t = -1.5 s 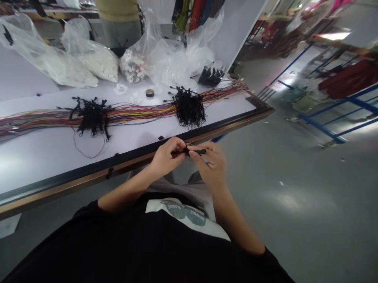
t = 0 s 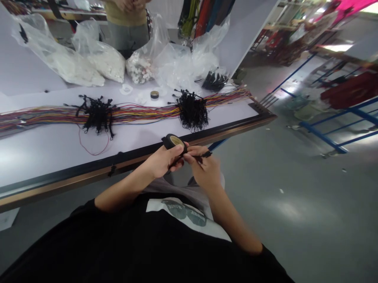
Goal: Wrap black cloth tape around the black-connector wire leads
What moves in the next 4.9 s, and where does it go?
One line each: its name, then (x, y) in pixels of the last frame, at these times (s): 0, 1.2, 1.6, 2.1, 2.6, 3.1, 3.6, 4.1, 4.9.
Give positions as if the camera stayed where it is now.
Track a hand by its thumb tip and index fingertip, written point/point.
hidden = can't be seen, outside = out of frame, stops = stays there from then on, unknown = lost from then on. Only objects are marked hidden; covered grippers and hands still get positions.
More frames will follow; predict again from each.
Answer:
black cloth tape roll: (174, 143) (175, 161) (184, 164) (177, 145) (181, 161) (176, 141) (185, 152) (177, 142) (185, 142)
black-connector wire lead: (191, 156) (197, 150) (194, 151) (199, 153) (202, 153) (208, 159) (209, 152) (216, 161) (216, 152)
left hand: (189, 149)/(185, 150) (185, 174)/(181, 156) (182, 154)/(184, 156) (176, 143)/(185, 146) (184, 162)/(181, 155) (186, 149)/(181, 142) (183, 159)/(180, 155) (187, 149)/(183, 150) (185, 152)/(181, 147)
right hand: (187, 151)/(189, 156) (192, 145)/(196, 151) (187, 150)/(188, 153) (188, 149)/(190, 154) (188, 150)/(191, 155) (186, 150)/(188, 153) (190, 149)/(192, 154) (187, 151)/(188, 152) (189, 148)/(190, 153)

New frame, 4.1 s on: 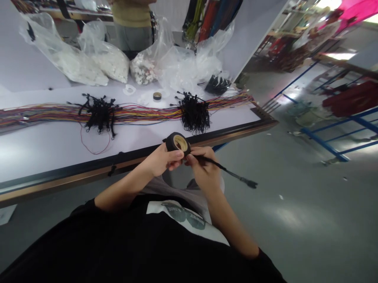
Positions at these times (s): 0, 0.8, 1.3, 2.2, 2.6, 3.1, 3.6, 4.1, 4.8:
black cloth tape roll: (178, 145) (186, 144) (180, 164) (181, 145) (189, 172) (194, 160) (190, 164) (214, 156) (222, 135)
black-connector wire lead: (217, 165) (218, 156) (228, 153) (232, 161) (230, 156) (195, 152) (188, 147) (197, 159) (130, 109)
left hand: (189, 152)/(184, 153) (186, 155)/(182, 149) (184, 179)/(187, 157) (188, 151)/(185, 152) (193, 183)/(191, 161) (183, 157)/(185, 161) (181, 159)/(183, 162) (184, 174)/(178, 182) (126, 132)/(124, 131)
right hand: (188, 153)/(189, 155) (190, 151)/(191, 156) (196, 148)/(199, 154) (191, 155)/(193, 159) (192, 154)/(196, 160) (185, 160)/(185, 153) (186, 161)/(184, 161) (207, 157)/(200, 151) (212, 132)/(208, 133)

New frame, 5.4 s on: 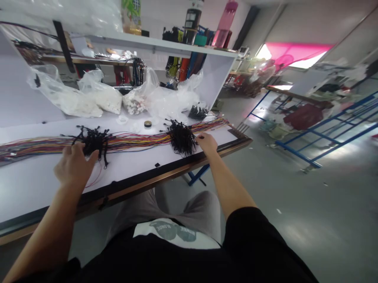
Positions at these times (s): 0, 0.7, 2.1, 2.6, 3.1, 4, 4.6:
black cloth tape roll: (200, 138) (173, 153) hidden hidden (181, 161) (176, 173) (187, 170)
black-connector wire lead: hidden (166, 143) (144, 134) (166, 146) (167, 167) stops
left hand: (98, 149)/(86, 144) (171, 132)/(169, 136) (142, 135)/(143, 135) (163, 151)/(166, 151) (170, 169)/(162, 173) (167, 166)/(166, 172) (172, 171)/(169, 169)
right hand: (196, 139)/(195, 139) (167, 150)/(167, 151) (168, 143)/(167, 145) (171, 138)/(169, 143) (184, 156)/(176, 156) (173, 179)/(170, 154) (182, 169)/(176, 163)

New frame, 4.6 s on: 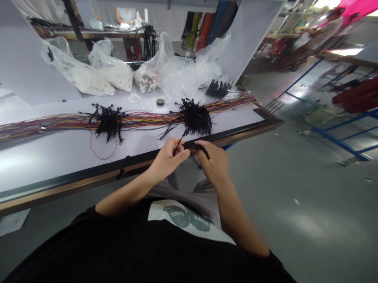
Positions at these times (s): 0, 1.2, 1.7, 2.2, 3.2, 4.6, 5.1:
black cloth tape roll: (202, 151) (196, 156) (192, 140) (199, 169) (178, 145) (186, 165) (188, 144)
black-connector wire lead: (179, 144) (185, 149) (187, 155) (194, 154) (194, 152) (203, 154) (202, 154)
left hand: (187, 149)/(184, 148) (185, 149)/(185, 155) (191, 156)/(184, 156) unknown
right hand: (197, 149)/(191, 143) (188, 150)/(187, 150) (196, 150)/(187, 145) (199, 150)/(194, 151) (196, 149)/(197, 153) (196, 148)/(200, 155) (194, 152)/(194, 153)

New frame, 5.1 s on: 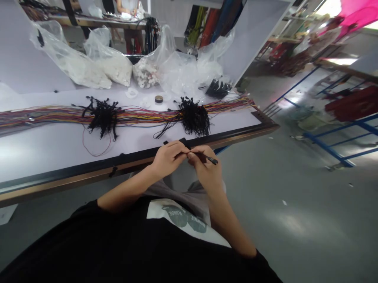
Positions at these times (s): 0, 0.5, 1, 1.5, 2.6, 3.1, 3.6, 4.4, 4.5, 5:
black cloth tape roll: (184, 144) (174, 146) (185, 147) (176, 145) (184, 144) (180, 149) (174, 150) (180, 146) (181, 145) (172, 154)
black-connector wire lead: (198, 155) (199, 155) (198, 155) (199, 158) (205, 154) (208, 157) (207, 159) (202, 158) (203, 157) (211, 156)
left hand: (185, 153)/(188, 154) (187, 154)/(183, 152) (180, 156)/(181, 157) (186, 145)/(180, 151) (184, 157)/(178, 153) (186, 167)/(180, 166) (180, 159)/(181, 156) (183, 158)/(182, 160) (184, 158)/(181, 157) (184, 165)/(180, 159)

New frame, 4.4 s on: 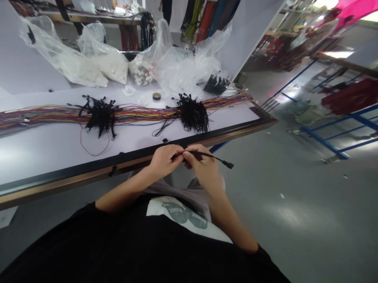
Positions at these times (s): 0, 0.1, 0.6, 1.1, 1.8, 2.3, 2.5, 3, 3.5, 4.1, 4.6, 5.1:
black cloth tape roll: (180, 143) (180, 142) (172, 151) (186, 161) (181, 146) (188, 164) (186, 164) (184, 142) (182, 144) (190, 168) (189, 161) (188, 162)
black-connector wire lead: (202, 154) (203, 153) (210, 152) (208, 157) (213, 158) (224, 158) (227, 163) (219, 162) (223, 158) (224, 156) (190, 149) (182, 144)
left hand: (183, 155)/(182, 157) (184, 155)/(181, 154) (184, 162)/(180, 156) (184, 154)/(183, 157) (181, 142)/(182, 147) (189, 176)/(185, 151) (188, 162)/(185, 151) (181, 153)/(183, 154) (188, 154)/(183, 151) (189, 170)/(188, 158) (183, 155)/(181, 157) (183, 161)/(181, 162)
right hand: (186, 151)/(185, 153) (187, 150)/(187, 153) (192, 148)/(193, 153) (191, 151)/(190, 155) (191, 151)/(193, 156) (199, 145)/(200, 152) (198, 149)/(197, 155) (188, 152)/(189, 153) (191, 151)/(190, 155) (191, 153)/(192, 157) (182, 159)/(183, 152) (185, 161)/(182, 157)

